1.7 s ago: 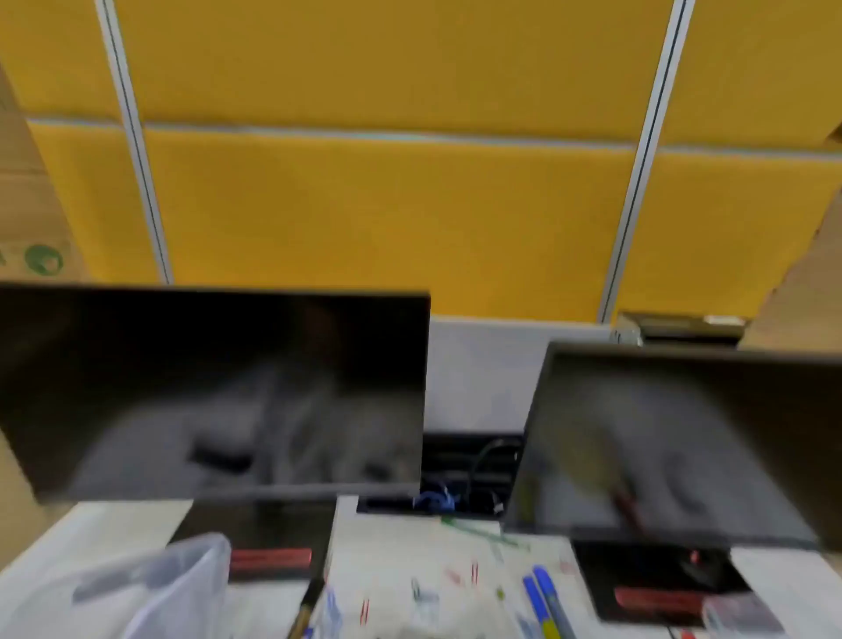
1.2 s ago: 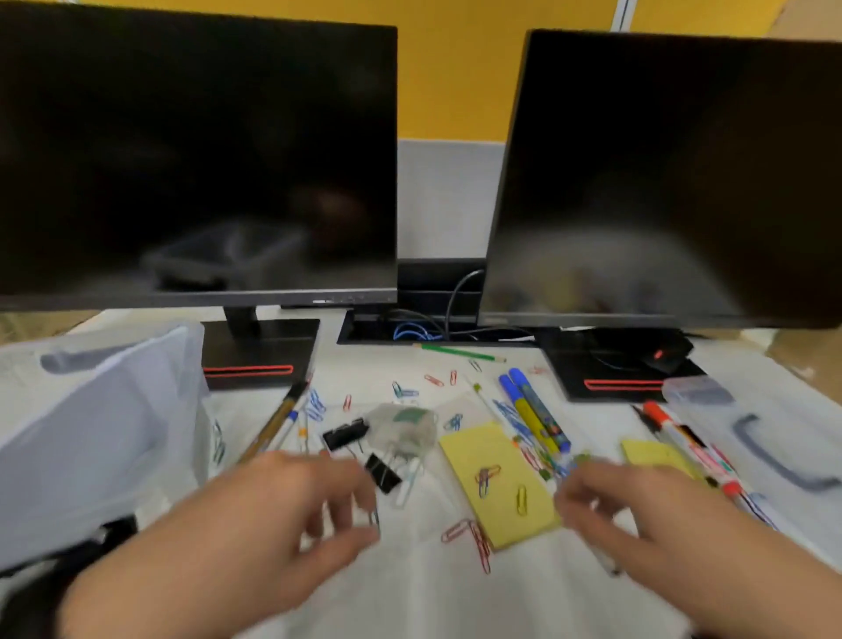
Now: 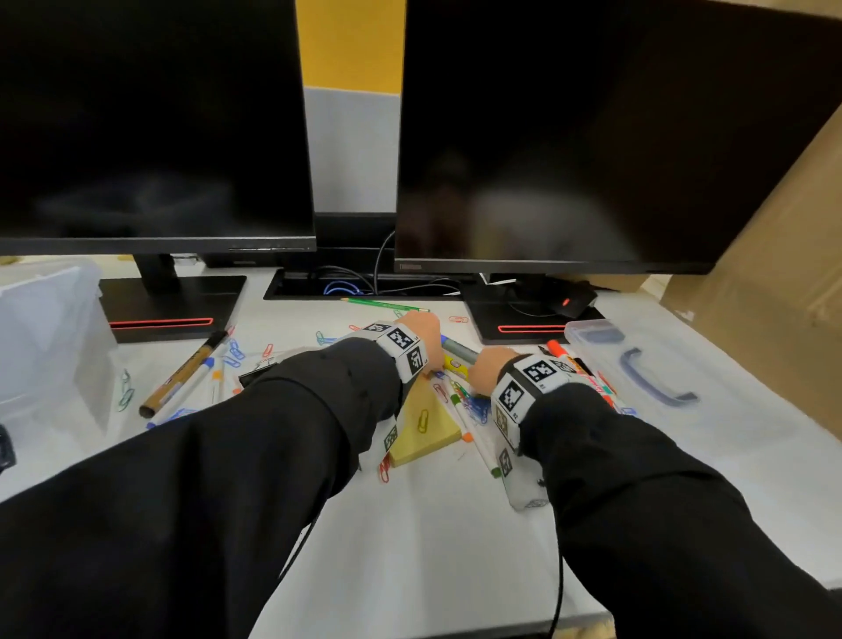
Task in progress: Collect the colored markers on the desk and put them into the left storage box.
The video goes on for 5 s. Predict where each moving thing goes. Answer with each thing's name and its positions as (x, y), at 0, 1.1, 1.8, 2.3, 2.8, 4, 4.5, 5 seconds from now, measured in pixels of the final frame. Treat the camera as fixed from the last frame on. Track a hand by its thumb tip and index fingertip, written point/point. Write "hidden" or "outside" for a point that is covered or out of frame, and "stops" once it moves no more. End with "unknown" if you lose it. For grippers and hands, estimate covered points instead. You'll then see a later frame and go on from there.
yellow marker with blue cap: (454, 365) (471, 291) (460, 318) (471, 306) (468, 319) (468, 321) (418, 308) (419, 310)
gray marker with blue cap: (459, 350) (468, 301) (469, 330) (481, 328) hidden hidden hidden hidden
white marker with red cap: (579, 369) (579, 369) (564, 363) (507, 306) (485, 349) (483, 344) (429, 332) (425, 346)
white marker with black cap: hidden hidden hidden hidden hidden (527, 316) (442, 385) (419, 400)
left hand: (439, 360)/(427, 355) (482, 281)/(477, 316) (487, 329)/(488, 346) (505, 316)/(515, 324) (497, 336)/(495, 334) (498, 338)/(495, 336) (449, 336)/(443, 337) (434, 364)/(436, 363)
right hand: (475, 373)/(483, 373) (481, 333)/(476, 334) (583, 379)/(595, 383) (511, 339)/(506, 337) (585, 372)/(592, 369) (534, 352)/(536, 350) (415, 376)/(400, 366) (369, 323)/(371, 335)

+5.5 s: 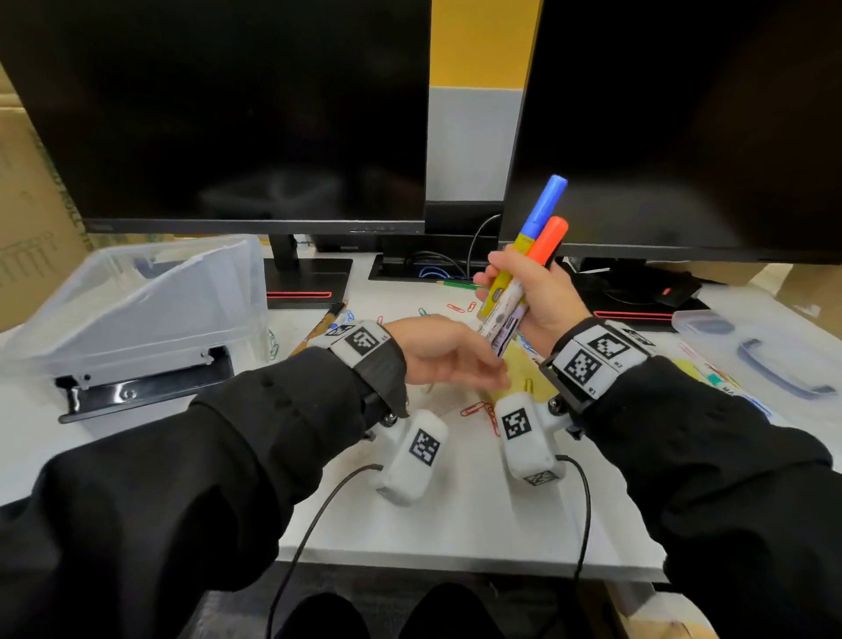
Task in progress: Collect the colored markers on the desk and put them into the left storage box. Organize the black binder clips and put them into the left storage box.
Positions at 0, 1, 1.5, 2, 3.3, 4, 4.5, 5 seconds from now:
yellow marker with blue cap: (516, 254) (470, 294) (469, 270) (439, 276) hidden hidden hidden hidden
white marker with red cap: (522, 277) (480, 308) (471, 292) (454, 283) hidden hidden (209, 412) hidden
white marker with black cap: (510, 327) (489, 336) hidden hidden hidden hidden hidden hidden
gold marker with black cap: (320, 328) (395, 303) (445, 287) (417, 279) hidden hidden hidden hidden
left hand: (496, 365)/(515, 359) (336, 336)/(321, 332) (455, 311)/(454, 307) (442, 377)/(461, 361) unknown
right hand: (487, 256)/(495, 256) (443, 303)/(454, 303) (414, 289)/(438, 294) (392, 293)/(414, 284) unknown

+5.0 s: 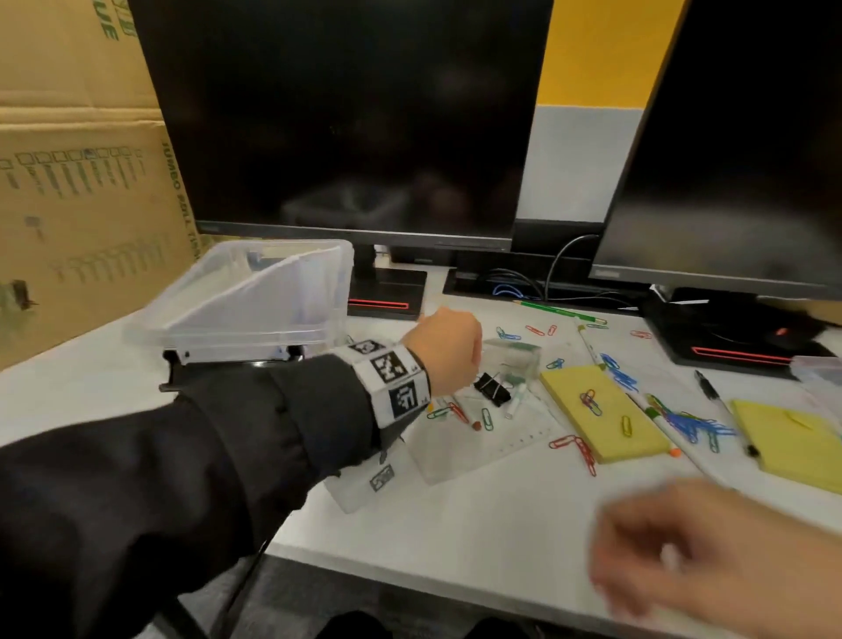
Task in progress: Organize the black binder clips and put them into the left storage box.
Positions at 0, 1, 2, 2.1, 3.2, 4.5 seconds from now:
black binder clip: (467, 354) (485, 348) (472, 352) (472, 357) (479, 362) (493, 369)
black binder clip: (492, 389) (492, 389) (492, 389) (492, 389) (492, 389) (512, 366)

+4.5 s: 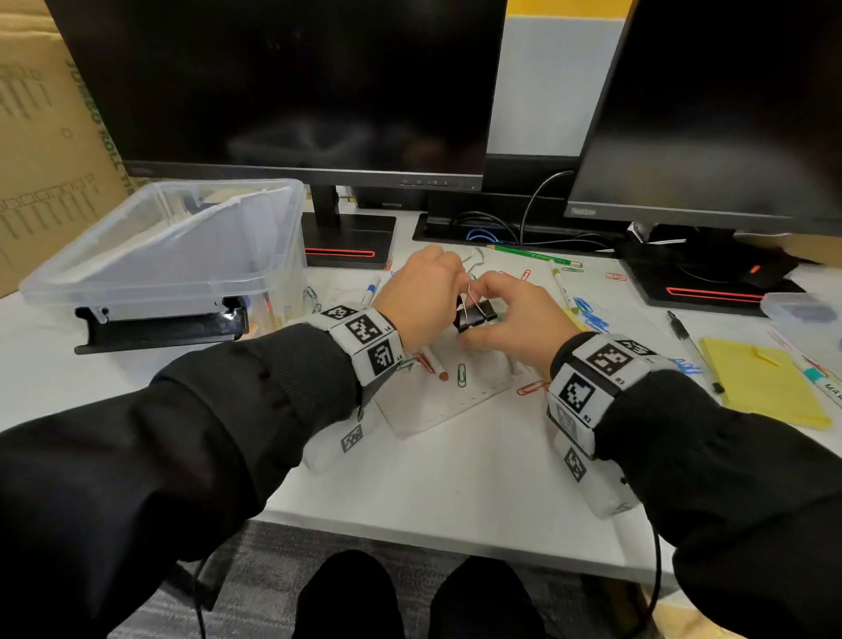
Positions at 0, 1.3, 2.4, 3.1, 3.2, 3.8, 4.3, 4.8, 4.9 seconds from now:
black binder clip: (462, 316) (459, 361) (436, 349) (454, 345) (453, 349) (440, 332) hidden hidden hidden
black binder clip: (480, 312) (488, 327) (455, 310) (472, 349) (467, 354) (454, 330) hidden hidden hidden
left hand: (461, 270)/(458, 271) (493, 354)/(513, 302) (493, 316)/(459, 310) (478, 292)/(475, 306) (488, 297)/(474, 317) (476, 308)/(467, 287) unknown
right hand: (458, 332)/(464, 304) (504, 320)/(498, 331) (483, 284)/(474, 283) (475, 329)/(475, 316) (469, 330)/(479, 319) (477, 293)/(490, 289) unknown

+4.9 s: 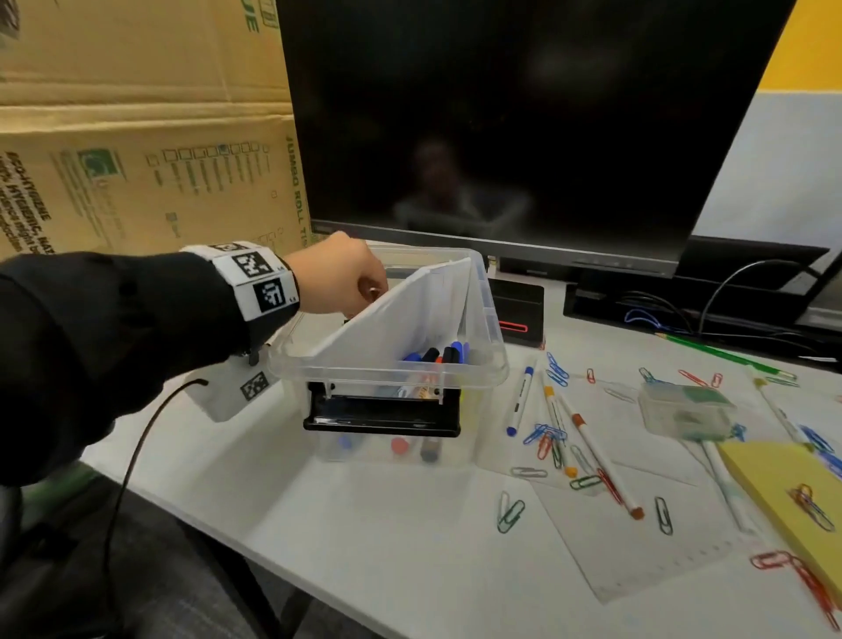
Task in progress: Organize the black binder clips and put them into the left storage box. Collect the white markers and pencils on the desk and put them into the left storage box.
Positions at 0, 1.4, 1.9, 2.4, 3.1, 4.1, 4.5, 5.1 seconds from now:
clear plastic storage box: (393, 358) (393, 358) (407, 347) (415, 340) stops
thin white marker with brown band: (605, 464) (605, 464) (605, 464) hidden hidden (796, 479) (822, 371) (782, 340)
thin white marker with green band: hidden hidden hidden hidden outside outside outside (797, 336)
small clear plastic case: (685, 411) (685, 411) (685, 411) (685, 411) (685, 411) (636, 401) (587, 394) (587, 394)

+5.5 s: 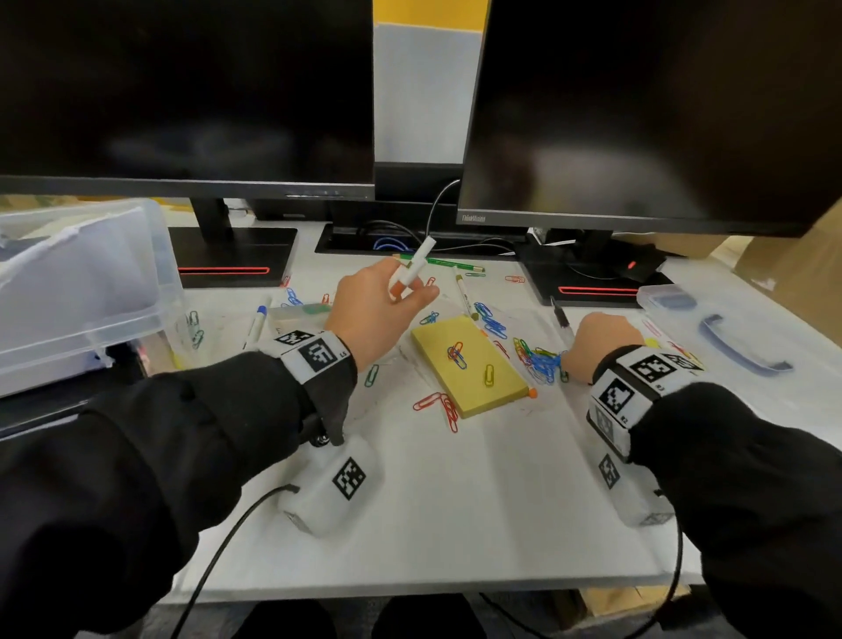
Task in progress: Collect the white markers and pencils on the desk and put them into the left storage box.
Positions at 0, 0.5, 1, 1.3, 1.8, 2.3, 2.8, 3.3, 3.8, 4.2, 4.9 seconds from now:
thin white marker with brown band: (412, 267) (447, 291) (465, 268) (471, 260) hidden hidden hidden (473, 328) (494, 346) (498, 363) (563, 261)
thin white marker with green band: (418, 261) (465, 262) (473, 254) (477, 251) (491, 290) (472, 287) (481, 266) (494, 280) (511, 323) (495, 362) (563, 234)
clear pen with black cap: (562, 320) (464, 310) (491, 257) hidden hidden hidden hidden hidden (514, 341) (532, 354) (592, 218)
thin white marker with teal band: (658, 343) (658, 343) (661, 334) (662, 334) (581, 302) (515, 324) (541, 284) (554, 248) (574, 251) (571, 248) (598, 248)
thin white marker with orange band: (513, 366) (513, 366) (513, 366) (513, 366) (513, 366) (512, 369) (547, 281) (533, 235) (546, 235) (549, 234) (605, 212)
thin white marker with lime band: (464, 295) (464, 295) (464, 295) (464, 295) (467, 279) (470, 262) (473, 242) (508, 252) (533, 255) (540, 262) (574, 210)
left hand: (437, 279)/(420, 286) (491, 276)/(477, 309) (476, 284)/(465, 297) (468, 269)/(456, 277) (483, 297)/(474, 295) (450, 299)/(438, 297) (469, 278)/(455, 273) (535, 328)/(532, 324) (548, 348)/(573, 314) (559, 357)/(560, 328) (551, 333)/(573, 322)
right hand: (567, 353)/(587, 354) (502, 323)/(517, 339) (681, 367)/(689, 364) (670, 369)/(678, 366) (585, 318)/(584, 327) (501, 357)/(513, 351) (531, 303)/(544, 321) (522, 258)/(523, 274) (511, 264)/(518, 275) (522, 262)/(532, 281) (541, 235)/(540, 256)

